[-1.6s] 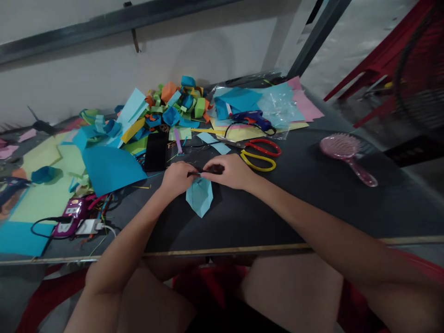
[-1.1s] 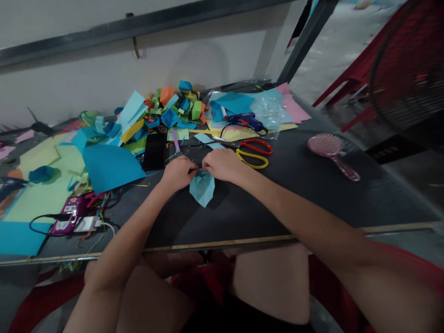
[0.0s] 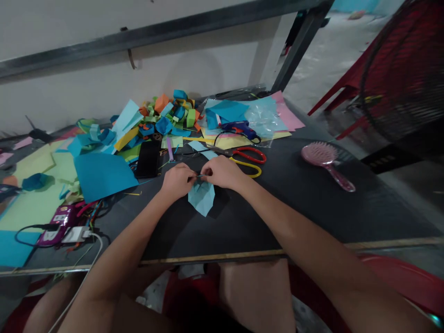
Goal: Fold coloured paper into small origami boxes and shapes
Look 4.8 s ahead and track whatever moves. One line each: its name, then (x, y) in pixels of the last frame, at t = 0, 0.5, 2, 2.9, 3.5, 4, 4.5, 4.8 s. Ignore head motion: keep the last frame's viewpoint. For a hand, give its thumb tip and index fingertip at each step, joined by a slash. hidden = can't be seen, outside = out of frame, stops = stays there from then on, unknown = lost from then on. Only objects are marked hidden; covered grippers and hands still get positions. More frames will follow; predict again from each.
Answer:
light blue origami paper: (202, 197) (203, 197) (204, 194) (205, 193) (198, 189) (202, 180) (199, 191) (198, 199)
left hand: (193, 178)/(197, 179) (194, 179)/(197, 179) (196, 176)/(199, 176) (195, 176)/(200, 178) (180, 173)/(196, 165) (186, 177)/(198, 178) (190, 171)/(195, 166) (194, 179)/(197, 179)
right hand: (202, 178)/(201, 177) (202, 178)/(201, 178) (200, 175)/(200, 177) (201, 176)/(198, 178) (202, 162)/(198, 160) (207, 163)/(198, 158) (199, 176)/(199, 174) (198, 181)/(201, 178)

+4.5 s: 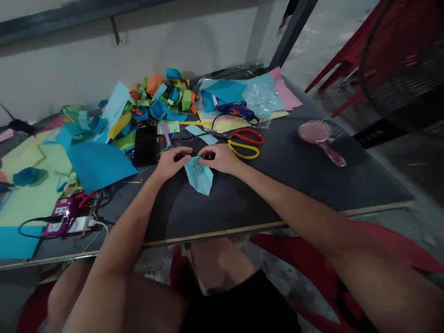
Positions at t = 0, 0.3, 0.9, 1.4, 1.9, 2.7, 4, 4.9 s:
left hand: (189, 157)/(193, 151) (193, 164)/(196, 165) (197, 165)/(197, 151) (199, 166)/(201, 153) (195, 162)/(200, 160) (193, 158)/(196, 157) (195, 163)/(198, 161) (193, 156)/(196, 155)

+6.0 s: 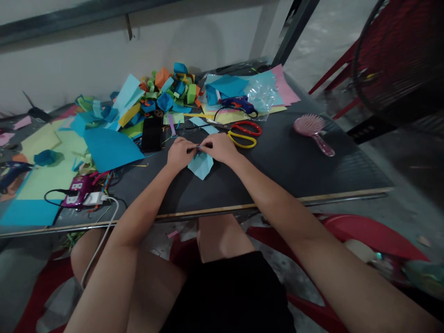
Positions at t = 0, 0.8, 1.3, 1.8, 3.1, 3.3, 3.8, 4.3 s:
light blue origami paper: (201, 165) (198, 159) (200, 159) (191, 159) (171, 156) (172, 159) (199, 146) (202, 155)
left hand: (195, 149)/(200, 147) (191, 145)/(195, 145) (191, 145)/(194, 145) (188, 138)/(190, 132) unknown
right hand: (200, 148)/(199, 149) (200, 139)/(193, 134) unknown

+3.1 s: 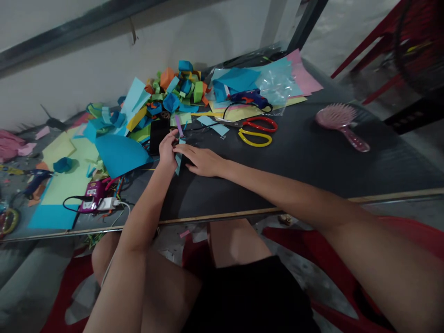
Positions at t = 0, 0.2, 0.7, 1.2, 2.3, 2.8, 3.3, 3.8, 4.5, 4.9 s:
light blue origami paper: (179, 158) (181, 161) (208, 147) (212, 155) (214, 158) (212, 152) (212, 149) (212, 151) (214, 152) (215, 154)
right hand: (189, 164)/(171, 152) (195, 163)/(180, 157) (221, 142)/(209, 150) (217, 147)/(206, 152) (216, 161)/(214, 161) (215, 154)/(212, 157) (216, 151)/(211, 153) (218, 151)/(214, 157) (225, 151)/(216, 157) (229, 160)/(217, 159)

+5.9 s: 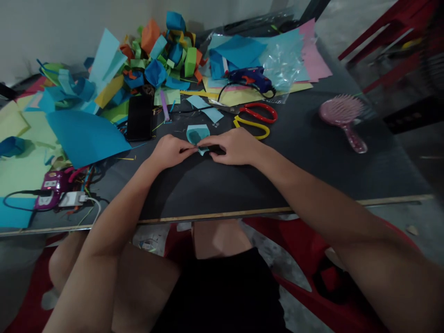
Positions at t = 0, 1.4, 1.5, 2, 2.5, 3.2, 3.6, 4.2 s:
left hand: (196, 149)/(193, 154) (201, 156)/(193, 150) (201, 157)/(192, 152) (199, 156)/(193, 155) (196, 149)/(195, 151) (201, 151)/(190, 153) (203, 144)/(185, 153) (198, 142)/(188, 150)
right hand: (210, 153)/(198, 146) (204, 141)/(197, 130) (203, 141)/(196, 130) (203, 143)/(196, 132) (204, 139)/(199, 130) (204, 141)/(197, 130) (203, 141)/(198, 124) (207, 149)/(195, 126)

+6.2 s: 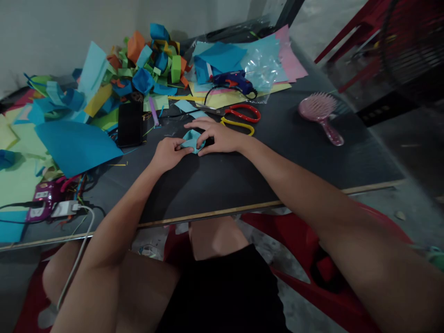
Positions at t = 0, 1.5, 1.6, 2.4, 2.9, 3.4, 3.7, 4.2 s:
left hand: (191, 149)/(187, 153) (188, 145)/(181, 155) (187, 145)/(179, 155) (187, 143)/(177, 158) (187, 142)/(181, 145) (192, 149)/(189, 148) (195, 149)/(191, 147) (197, 149)/(192, 151)
right hand: (197, 155)/(197, 153) (194, 151)/(200, 149) (193, 151)/(193, 144) (194, 151)/(189, 137) (192, 151)/(189, 144) (192, 147)/(191, 147) (194, 144)/(194, 149) (196, 146)/(196, 149)

